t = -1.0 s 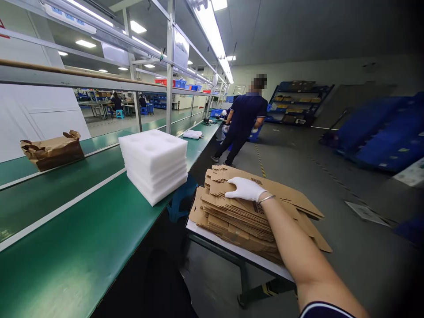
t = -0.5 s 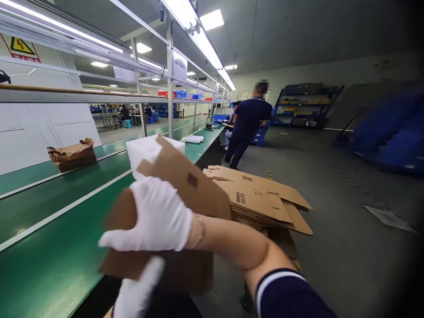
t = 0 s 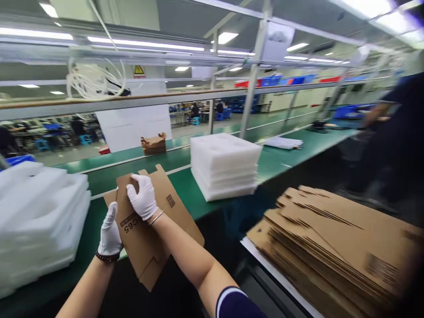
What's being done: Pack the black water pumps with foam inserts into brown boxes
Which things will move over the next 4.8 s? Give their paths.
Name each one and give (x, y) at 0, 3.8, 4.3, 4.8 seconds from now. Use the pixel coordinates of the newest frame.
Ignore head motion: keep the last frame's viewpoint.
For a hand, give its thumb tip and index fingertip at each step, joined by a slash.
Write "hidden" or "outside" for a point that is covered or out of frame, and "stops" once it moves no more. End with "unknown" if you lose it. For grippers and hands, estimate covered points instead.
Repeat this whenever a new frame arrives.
brown cardboard box: (154, 223) (144, 183) (121, 194) (136, 196)
right hand: (127, 186)/(132, 176) (134, 205)/(131, 198) (127, 212)/(129, 210) unknown

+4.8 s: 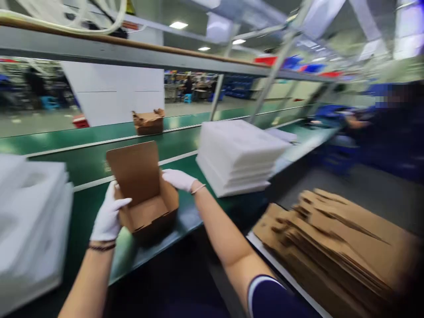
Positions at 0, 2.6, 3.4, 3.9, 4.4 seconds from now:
brown cardboard box: (142, 201) (127, 184) stops
white foam insert with holes: (240, 140) (225, 164) (218, 171) (190, 184) (195, 199)
left hand: (130, 198)/(123, 178) (195, 155)/(183, 145) (187, 169)/(178, 166) (184, 179)/(180, 180) (184, 199)/(180, 182)

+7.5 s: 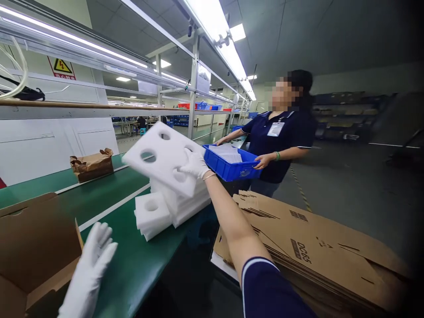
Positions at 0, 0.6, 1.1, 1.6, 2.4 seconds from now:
white foam insert with holes: hidden (152, 247) (114, 224) (92, 238) (143, 224)
left hand: (114, 238)/(101, 222) (117, 245)/(112, 230) unknown

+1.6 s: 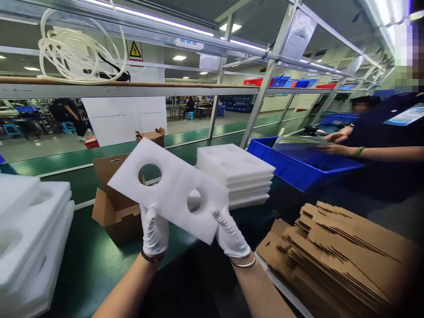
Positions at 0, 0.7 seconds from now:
white foam insert with holes: (169, 189) (202, 194)
left hand: (154, 200)/(151, 186) (175, 207)/(157, 189)

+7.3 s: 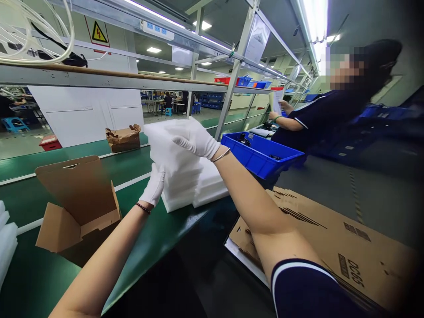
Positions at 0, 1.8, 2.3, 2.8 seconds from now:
white foam insert with holes: (179, 200) (179, 200) (183, 180) (182, 183)
white foam insert with holes: (180, 179) (180, 179) (185, 162) (183, 164)
white foam insert with holes: (171, 146) (170, 145) (191, 134) (186, 111)
left hand: (164, 163)/(157, 160) (142, 171)/(136, 161) unknown
right hand: (172, 138)/(166, 128) (158, 142)/(159, 126) (198, 138)/(188, 125) (186, 137)/(185, 126)

